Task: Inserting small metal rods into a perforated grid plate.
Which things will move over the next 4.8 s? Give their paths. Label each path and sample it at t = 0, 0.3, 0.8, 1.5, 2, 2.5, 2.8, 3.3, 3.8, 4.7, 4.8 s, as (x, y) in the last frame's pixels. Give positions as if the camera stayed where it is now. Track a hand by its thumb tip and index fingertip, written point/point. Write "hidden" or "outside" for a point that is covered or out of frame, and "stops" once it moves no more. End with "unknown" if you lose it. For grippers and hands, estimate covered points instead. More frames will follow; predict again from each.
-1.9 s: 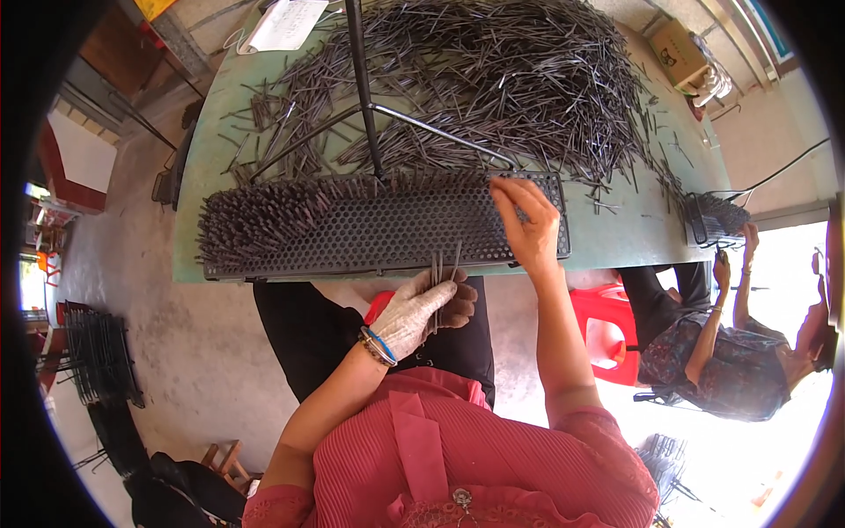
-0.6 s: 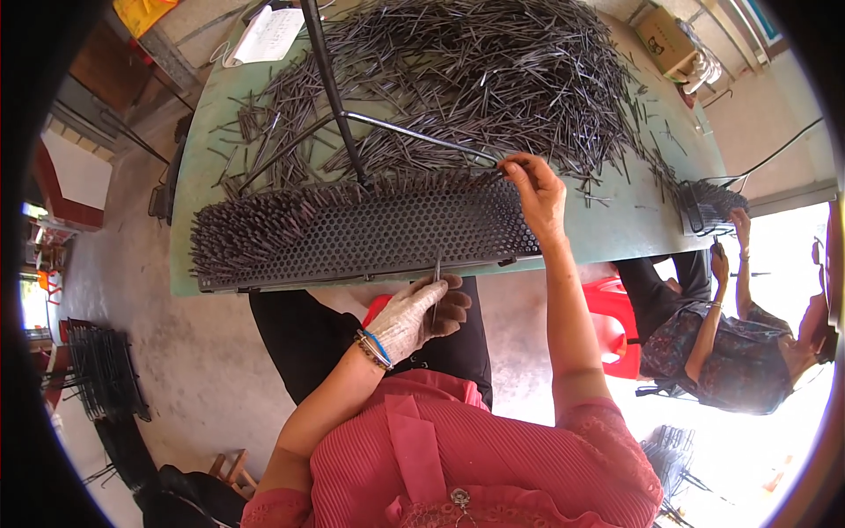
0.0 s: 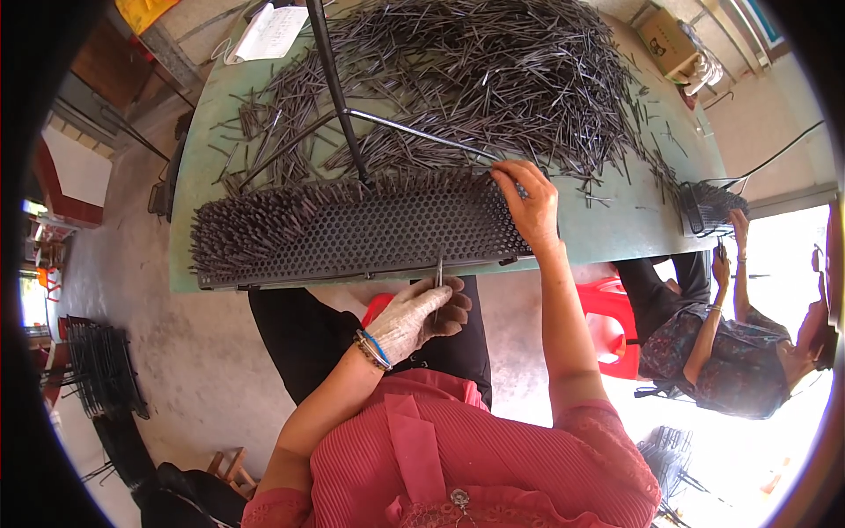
few thin dark metal rods: (438, 280) (444, 270) (460, 276) (456, 276) (503, 168) (489, 171) (487, 174) hidden hidden hidden hidden
left hand: (442, 288)/(457, 288) (448, 282)/(465, 280) (463, 306)/(472, 309) (452, 285)/(462, 292) (434, 267)/(435, 252) (422, 250)/(427, 231) (420, 251)/(428, 231) (420, 250)/(428, 230) (478, 197)/(484, 172) (504, 74)/(500, 45) (502, 74)/(496, 47)
right hand: (501, 173)/(501, 164) (457, 247)/(455, 238) (466, 253)/(466, 262) (459, 263)/(454, 263) (516, 161)/(521, 155) (499, 171)/(499, 161) (497, 174)/(497, 162) (502, 164)/(509, 148) (530, 167)/(536, 158) (567, 207)/(568, 205) unknown

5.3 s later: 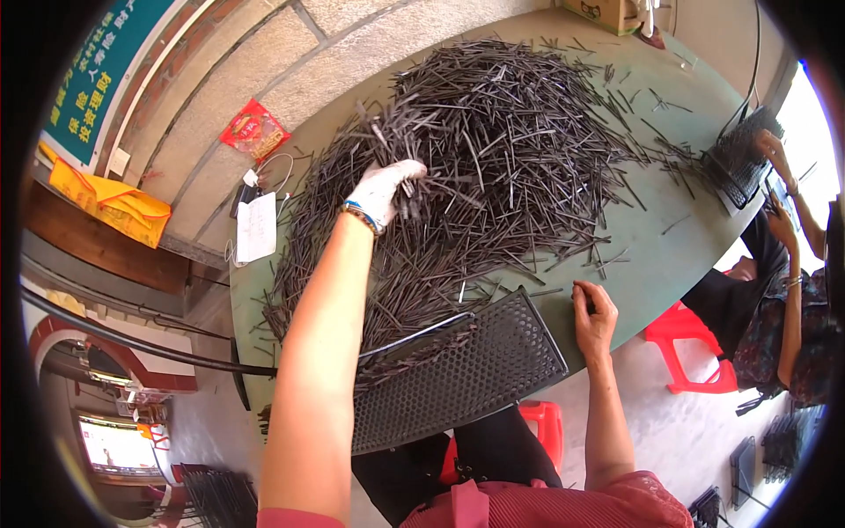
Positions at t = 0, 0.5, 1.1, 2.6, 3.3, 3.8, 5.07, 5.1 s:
bundle of thin dark metal rods: (400, 158) (396, 181) (378, 173) (382, 199) (394, 234) (362, 244) (390, 459) (389, 459)
left hand: (417, 169)/(419, 165) (393, 153)/(394, 162) (399, 155)/(400, 154) (400, 201)/(406, 203) (399, 243)/(407, 243) (393, 262)/(394, 252) (402, 479)/(412, 462) (401, 479)/(410, 462)
right hand: (577, 289)/(578, 285) (580, 288)/(580, 284) (531, 194)/(507, 190) (438, 180)/(409, 206) (384, 142)/(371, 164) (409, 125)/(415, 139) (357, 401)/(366, 400) (356, 398)/(365, 397)

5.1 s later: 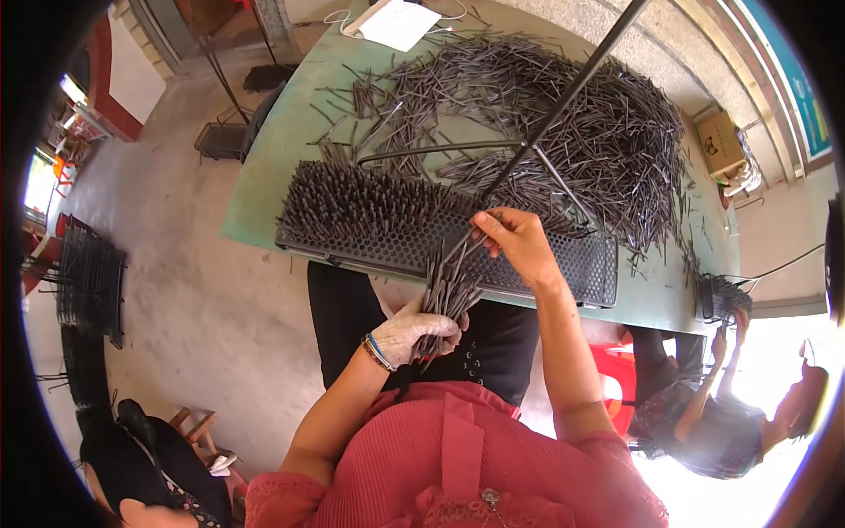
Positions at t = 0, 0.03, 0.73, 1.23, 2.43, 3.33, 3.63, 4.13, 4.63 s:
pinch of thin dark metal rods: (466, 243) (466, 242) (463, 277) (469, 271) (442, 210) (442, 208) (440, 209) (446, 203) (455, 198)
left hand: (451, 326)/(464, 313) (451, 325)/(463, 312) (451, 305)/(461, 308) stops
right hand: (477, 219)/(471, 225) (480, 215)/(473, 222) (457, 253)/(453, 256) (470, 261)/(468, 253) (447, 206)/(461, 197) (453, 201)/(462, 194) (449, 203)/(460, 197) (460, 194)/(466, 191) (464, 193)/(473, 180)

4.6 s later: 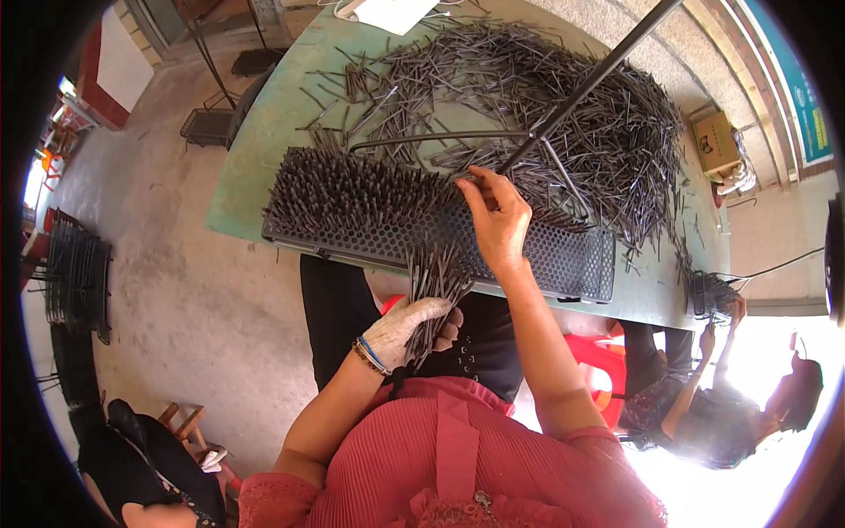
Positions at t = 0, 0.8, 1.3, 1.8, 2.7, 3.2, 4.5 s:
pinch of thin dark metal rods: hidden hidden hidden hidden (486, 195) (458, 195) (456, 188)
left hand: (443, 302)/(453, 310) (444, 300)/(455, 304) (447, 301)/(457, 302) (442, 292)/(460, 283) (449, 295)/(461, 290) (451, 303)/(457, 298) (440, 315)/(447, 299)
right hand: (463, 184)/(473, 171) (458, 186)/(464, 167) (448, 191)/(452, 170) (451, 362)/(433, 352) (496, 189)/(497, 181) (468, 193)/(473, 182) (466, 197)/(467, 178)

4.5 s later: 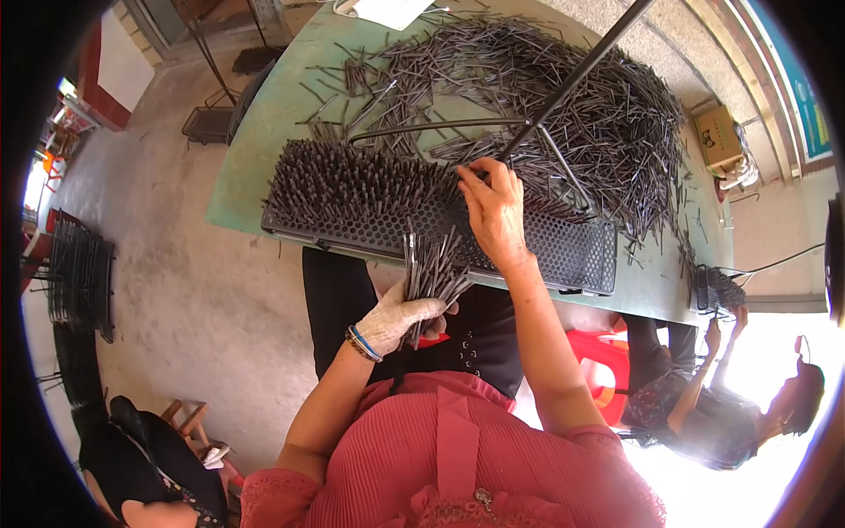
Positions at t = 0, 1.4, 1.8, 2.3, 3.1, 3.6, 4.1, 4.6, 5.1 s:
pinch of thin dark metal rods: (456, 178) (439, 177) (437, 178) hidden hidden hidden hidden hidden hidden
pinch of thin dark metal rods: hidden hidden hidden (452, 238) (466, 186) (461, 187) (451, 188) (445, 190) (452, 186)
right hand: (466, 187)/(466, 168) (447, 174)/(452, 163) (445, 181)/(453, 170) (458, 221)/(452, 222) (475, 175)/(479, 167) (466, 186)/(475, 165) (456, 191)/(460, 171) stops

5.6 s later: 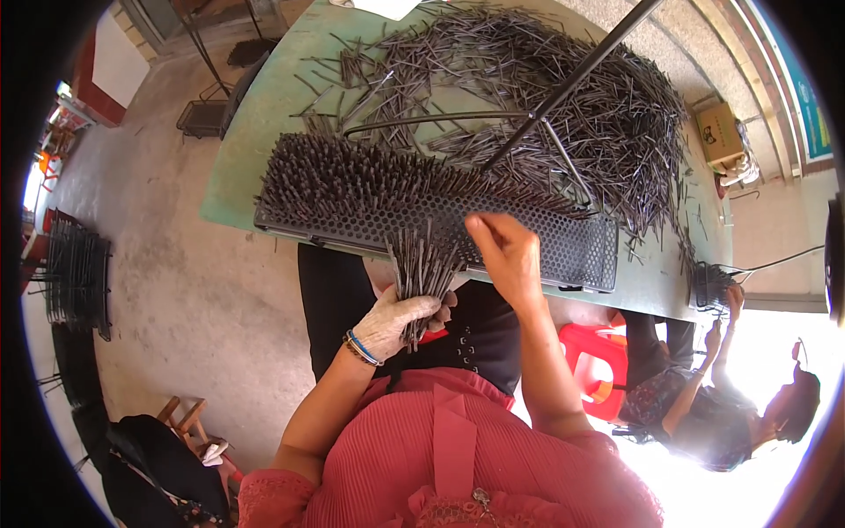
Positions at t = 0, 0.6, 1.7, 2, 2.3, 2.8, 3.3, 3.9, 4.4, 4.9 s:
pinch of thin dark metal rods: hidden (457, 267) (499, 188) (487, 188) (483, 189) (484, 187) hidden hidden hidden hidden
pinch of thin dark metal rods: hidden hidden hidden hidden hidden hidden hidden hidden (461, 286) (497, 229)
left hand: (436, 304)/(447, 292) (445, 302)/(451, 288) (446, 299)/(452, 292) (448, 297)/(453, 290) (449, 298)/(453, 292) (449, 299)/(454, 293) (447, 299)/(455, 292) (450, 297)/(458, 291) (450, 296)/(463, 285) (452, 299)/(461, 292)
right hand: (472, 224)/(474, 217) (464, 247)/(460, 249) (508, 182)/(510, 175) (496, 184)/(499, 177) (491, 189)/(495, 182) (493, 189)/(496, 179) (485, 192)/(489, 177) (485, 201)/(495, 196) (466, 268)/(466, 264) (523, 207)/(518, 200)

